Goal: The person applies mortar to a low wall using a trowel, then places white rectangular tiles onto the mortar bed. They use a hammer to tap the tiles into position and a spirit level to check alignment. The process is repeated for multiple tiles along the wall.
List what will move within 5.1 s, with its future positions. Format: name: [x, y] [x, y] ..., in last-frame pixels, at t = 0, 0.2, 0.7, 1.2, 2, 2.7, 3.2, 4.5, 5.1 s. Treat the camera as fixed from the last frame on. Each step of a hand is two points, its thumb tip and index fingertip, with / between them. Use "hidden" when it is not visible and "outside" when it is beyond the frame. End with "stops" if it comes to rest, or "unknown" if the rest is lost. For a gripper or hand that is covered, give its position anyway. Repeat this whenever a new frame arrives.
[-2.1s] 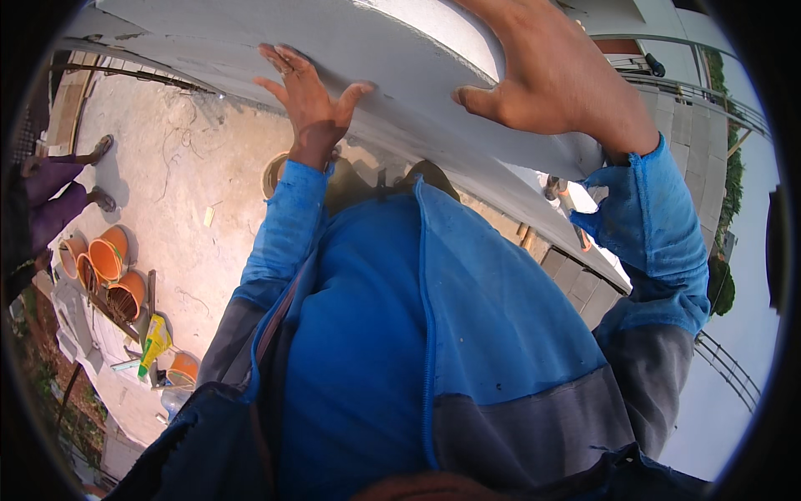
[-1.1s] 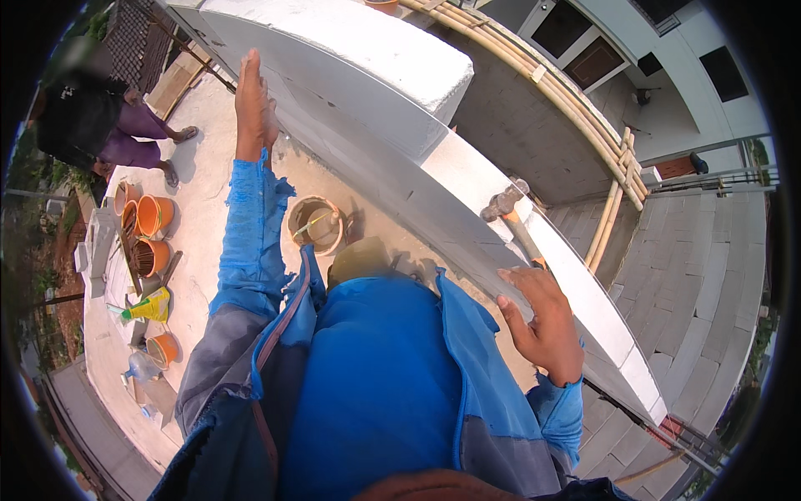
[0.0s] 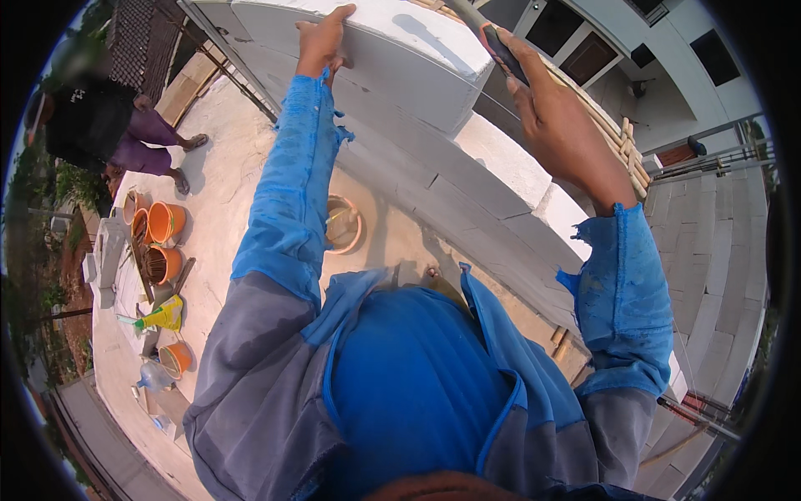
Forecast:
hammer with orange and black handle: [482, 28] [506, 59] [554, 279] [473, 171] outside [540, 251] [538, 222] [513, 62] [499, 59]
left hand: [358, 8]/[311, 25] [370, 10]/[311, 27] [366, 14]/[296, 25] [365, 16]/[301, 26] [367, 9]/[314, 33] [388, 16]/[322, 38] [393, 29]/[374, 26] [387, 14]/[305, 27] [388, 20]/[302, 31]
right hand: [523, 81]/[519, 39] [528, 132]/[536, 95] [542, 255]/[533, 249] [458, 193]/[455, 193] outside [512, 264]/[507, 268] [514, 208]/[503, 207] [535, 70]/[539, 69] [515, 98]/[528, 84]

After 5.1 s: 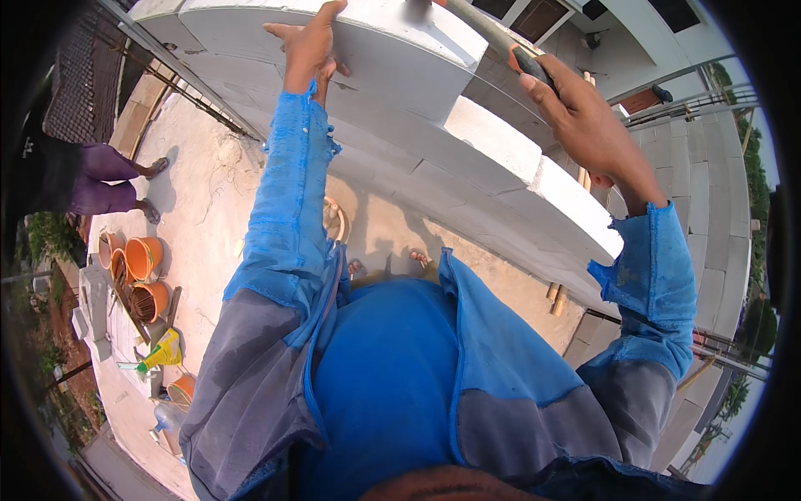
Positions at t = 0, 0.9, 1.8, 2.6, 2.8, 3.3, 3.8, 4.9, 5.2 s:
hammer with orange and black handle: [501, 43] [490, 248] [500, 237] [556, 17] outside outside outside [539, 264] [607, 277]
left hand: [375, 4]/[270, 26] [314, 11]/[273, 38] [299, 6]/[243, 45] outside/[211, 22] outside/[203, 28] outside/[207, 18] outside/[212, 24] outside/[225, 16] [272, 111]/[244, 125]
right hand: [528, 86]/[534, 68] [501, 260]/[499, 255] [521, 251]/[512, 246] [577, 73]/[563, 15] outside outside outside [547, 291]/[554, 284] [615, 294]/[624, 286]

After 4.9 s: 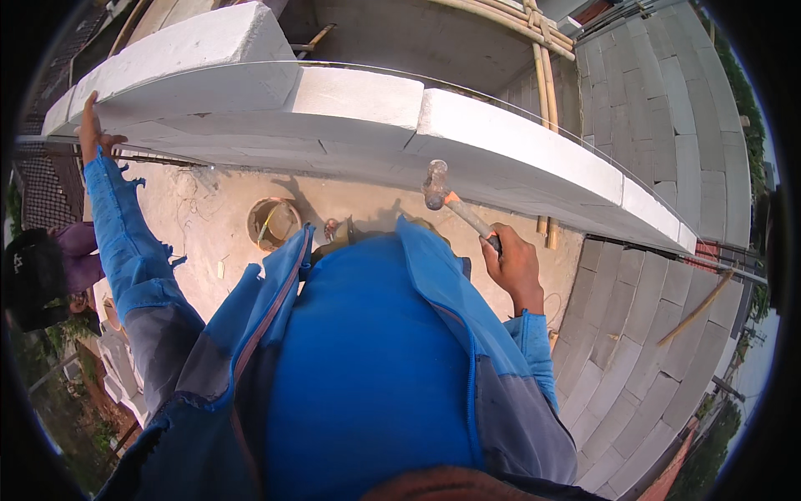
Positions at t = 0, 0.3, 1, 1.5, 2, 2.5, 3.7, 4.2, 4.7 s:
hammer with orange and black handle: [466, 213] [583, 202] [599, 190] [612, 190] [624, 200] [622, 199] [293, 120] [297, 119] [383, 148]
left hand: [92, 91]/[102, 102] [154, 166]/[148, 182] [318, 194]/[282, 185] [315, 290]/[288, 284] [343, 240]/[317, 229] [316, 250]/[289, 247] [146, 69]/[144, 77] [145, 73]/[141, 83] [146, 68]/[135, 89]
right hand: [484, 243]/[491, 232] [587, 224]/[596, 212] [605, 204]/[614, 194] [611, 210]/[623, 202] [625, 214]/[633, 203] [623, 210]/[632, 202] [298, 146]/[292, 162] [295, 149]/[291, 165] [391, 180]/[389, 187]

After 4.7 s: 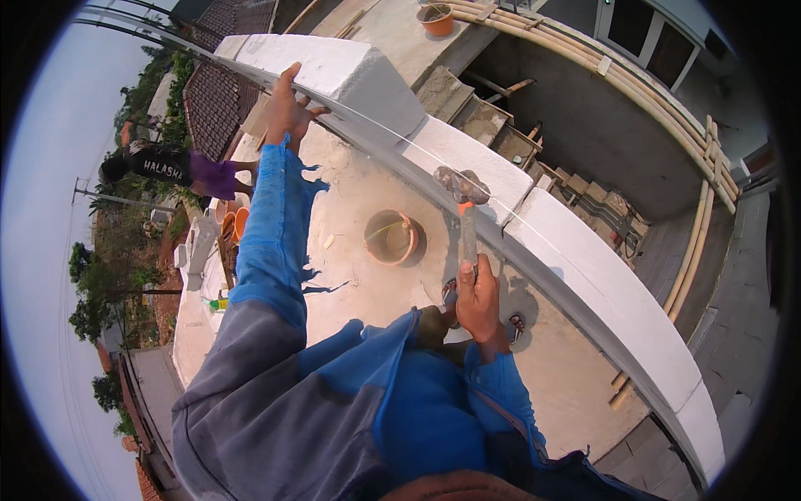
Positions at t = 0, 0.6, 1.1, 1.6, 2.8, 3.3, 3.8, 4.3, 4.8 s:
hammer with orange and black handle: [468, 230] [687, 427] [700, 429] stops
orange mortar bucket with yellow handle: [392, 237] [392, 237] [392, 237] [392, 237] [361, 268] [349, 358] [405, 372] [412, 380] [399, 336]
trowel with wooden handle: hidden hidden hidden hidden [375, 258] [356, 359] [418, 377] [425, 371] [445, 322]
left hand: [296, 64]/[294, 71] [298, 120]/[286, 123] [355, 250]/[337, 224] [360, 296]/[343, 285] [361, 260]/[365, 263] [332, 344]/[344, 339] [370, 321]/[381, 326] [370, 347]/[383, 344] [354, 304]/[364, 308]
right hand: [463, 263]/[465, 268] [674, 431]/[685, 439] [690, 432]/[704, 435] [650, 455]/[646, 454] [409, 317]/[422, 321] [424, 377]/[400, 365] [430, 446]/[413, 419] [449, 413]/[460, 405] [458, 332]/[464, 325]

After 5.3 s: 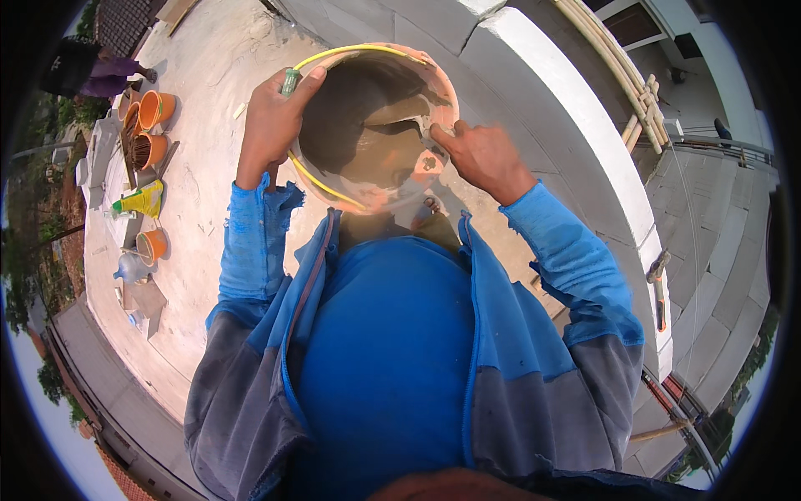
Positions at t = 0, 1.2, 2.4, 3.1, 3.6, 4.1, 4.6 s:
orange mortar bucket with yellow handle: [373, 128] [350, 83] [337, 104] [445, 155] [395, 184] [390, 156] [395, 181]
trowel with wooden handle: [418, 123] [480, 12] [533, 113] [450, 178] [389, 220] [537, 121] [604, 128]
left hand: [321, 68]/[318, 88] [291, 60]/[307, 67] [256, 96]/[273, 98] [381, 89]/[378, 110] [356, 128]/[359, 136] [306, 149]/[323, 146] [309, 181]/[324, 174]
right hand: [454, 150]/[439, 132] [500, 38]/[503, 38] [534, 158]/[538, 129] [476, 217]/[467, 189] [426, 241]/[410, 226] [563, 165]/[548, 141] [606, 174]/[613, 141]

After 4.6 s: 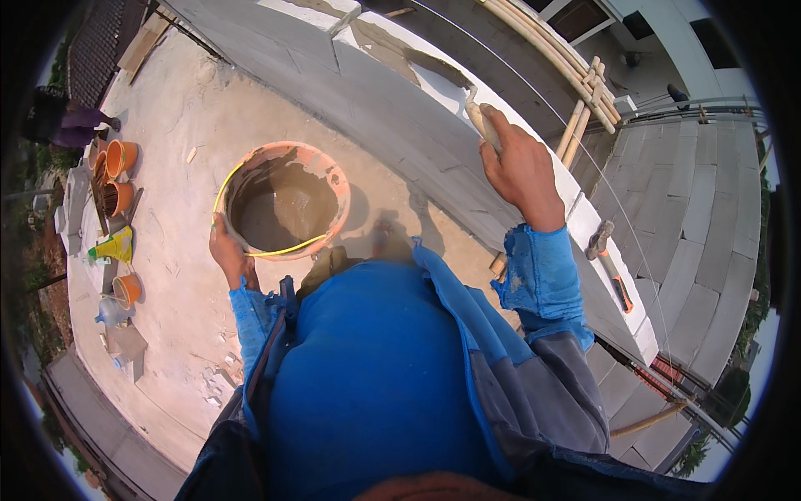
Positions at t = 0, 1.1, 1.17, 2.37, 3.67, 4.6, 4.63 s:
orange mortar bucket with yellow handle: [285, 202] [266, 151] [254, 154] [200, 142] [206, 143] [272, 182] [278, 180]
trowel with wooden handle: [469, 95] [315, 183] [303, 186] [327, 14] [395, 92] [267, 213] [270, 211]
left hand: [214, 212]/[230, 205] [205, 123]/[223, 129] [201, 118]/[218, 125] [155, 148]/[170, 147] [155, 131]/[174, 134] [232, 127]/[238, 140] [242, 128]/[247, 142]
right hand: [485, 144]/[485, 106] [351, 220]/[337, 192] [334, 222]/[322, 194] [329, 60]/[340, 26] [384, 141]/[393, 112] [284, 235]/[285, 215] [288, 237]/[288, 219]

